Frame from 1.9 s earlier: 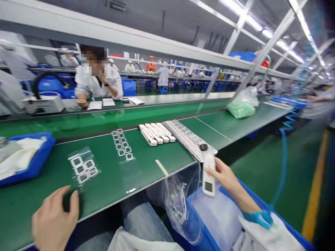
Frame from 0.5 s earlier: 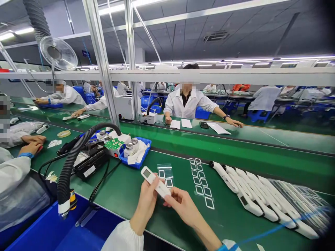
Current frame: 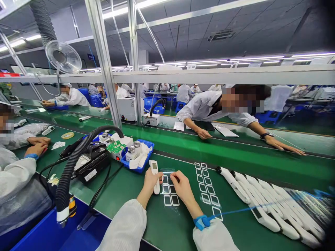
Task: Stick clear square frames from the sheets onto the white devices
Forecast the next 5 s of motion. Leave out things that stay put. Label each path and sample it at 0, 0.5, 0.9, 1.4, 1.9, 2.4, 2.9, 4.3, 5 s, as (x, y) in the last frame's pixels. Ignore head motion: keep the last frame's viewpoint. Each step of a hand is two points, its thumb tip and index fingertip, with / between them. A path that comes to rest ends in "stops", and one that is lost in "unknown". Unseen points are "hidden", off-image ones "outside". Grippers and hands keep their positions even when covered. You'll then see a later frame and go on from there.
white handheld thermometer: (155, 176) (156, 177) (155, 175) (144, 186) outside outside outside outside outside
clear square frame with white border: hidden hidden (165, 180) (172, 175) (149, 184) (55, 244) (83, 233) (123, 249) (137, 247)
left hand: (163, 173)/(158, 171) (163, 174)/(158, 172) (162, 174)/(157, 171) (153, 177)/(149, 180) (47, 241)/(70, 239) outside (57, 246)/(78, 245) (116, 249)/outside outside
right hand: (172, 175)/(171, 179) (170, 176)/(168, 180) (168, 177)/(168, 183) (177, 174)/(177, 177) (152, 185)/(152, 189) (61, 235)/(64, 241) (89, 223)/(92, 230) (127, 232)/(130, 247) (141, 233)/(136, 231)

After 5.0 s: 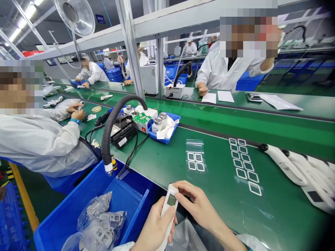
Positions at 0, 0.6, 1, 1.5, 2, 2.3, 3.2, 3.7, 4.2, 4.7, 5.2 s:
white handheld thermometer: (167, 213) (209, 136) (248, 123) (230, 77) stops
white handheld thermometer: (283, 163) (283, 163) (283, 163) (283, 163) (283, 163) (283, 163) (159, 185) (109, 203) (110, 197) (130, 212) (150, 216)
clear square frame with white border: (172, 200) (220, 137) hidden hidden hidden hidden hidden hidden hidden hidden hidden
clear square frame with white border: (199, 158) (199, 158) (199, 158) (199, 158) (200, 158) (250, 156) (154, 174) (113, 182) (114, 179) (152, 194) (167, 199)
left hand: (175, 204)/(175, 212) (184, 145)/(183, 149) (194, 146)/(190, 148) (196, 140)/(191, 145) (194, 142)/(190, 146) (191, 141)/(188, 145) (156, 178)/(160, 176) (102, 187)/(113, 190) (104, 182)/(116, 184) (126, 194)/(139, 202) (148, 196)/(160, 205)
right hand: (176, 191)/(171, 189) (223, 144)/(225, 142) (248, 124)/(256, 125) (208, 151)/(207, 155) (207, 153)/(205, 158) (249, 156)/(247, 150) unknown

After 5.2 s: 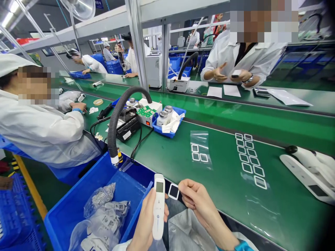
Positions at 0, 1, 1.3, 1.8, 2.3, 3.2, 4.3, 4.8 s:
white handheld thermometer: (159, 206) (181, 202) (197, 196) (245, 121) (279, 119) (232, 68) stops
white handheld thermometer: (308, 180) (308, 180) (308, 180) (308, 180) (308, 180) (308, 180) (194, 174) (115, 198)
clear square frame with white border: (174, 191) (180, 189) (194, 192) hidden hidden hidden hidden hidden
clear square frame with white border: (195, 148) (195, 148) (195, 148) (195, 148) (195, 148) (195, 149) hidden (124, 177)
left hand: (156, 188)/(167, 196) (176, 186)/(184, 202) (190, 186)/(194, 200) (195, 141)/(192, 141) (199, 136)/(194, 139) (199, 141)/(194, 142) (182, 165)/(195, 168) (108, 186)/(122, 186)
right hand: (178, 184)/(181, 190) (187, 182)/(180, 178) (198, 185)/(188, 182) (248, 130)/(251, 133) (270, 124)/(272, 123) (201, 147)/(201, 151) (206, 183)/(213, 172) (125, 173)/(129, 178)

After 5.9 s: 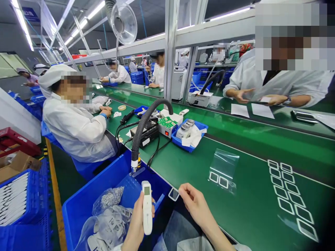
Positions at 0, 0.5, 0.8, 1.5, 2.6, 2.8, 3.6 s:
white handheld thermometer: (147, 207) (187, 224) (187, 223) (196, 221) outside (264, 138) (264, 138)
clear square frame with white border: (174, 194) (186, 204) (187, 203) (195, 209) hidden hidden hidden
clear square frame with white border: (224, 182) (224, 182) (224, 182) (224, 182) (224, 182) (224, 182) (237, 186)
clear backing sheet of square frames: (222, 170) (222, 170) (222, 170) (222, 170) (222, 170) (233, 179) (235, 171)
left hand: (145, 190)/(153, 196) (179, 202)/(189, 215) (180, 202)/(189, 215) (200, 214)/(198, 225) (228, 166)/(220, 163) (238, 172)/(229, 172) (237, 162)/(226, 166)
right hand: (179, 186)/(182, 195) (191, 195)/(194, 205) (192, 196)/(192, 206) (199, 199)/(193, 197) (323, 158)/outside (311, 169)/(310, 169) (245, 180)/(240, 183)

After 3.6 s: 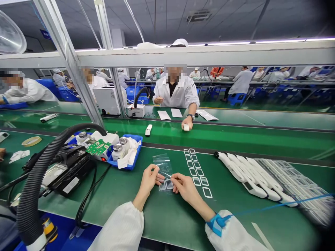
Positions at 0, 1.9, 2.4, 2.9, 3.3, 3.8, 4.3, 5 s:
white handheld thermometer: (229, 165) hidden hidden outside outside outside outside outside
clear square frame with white border: (170, 184) outside outside outside outside outside outside (130, 249)
right hand: (171, 177)/(170, 180) outside outside outside (121, 245)/outside (140, 245)/(146, 247) (132, 246)/(140, 250) outside

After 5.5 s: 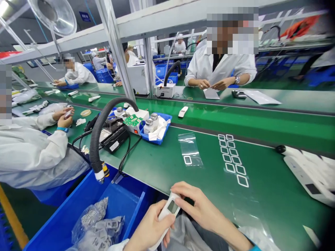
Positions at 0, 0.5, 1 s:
white handheld thermometer: (165, 218) (208, 141) hidden
clear square frame with white border: (173, 206) (218, 143) hidden
left hand: (177, 213)/(174, 216) (178, 150)/(180, 154) (190, 149)/(186, 152)
right hand: (177, 199)/(171, 196) (221, 149)/(223, 147) unknown

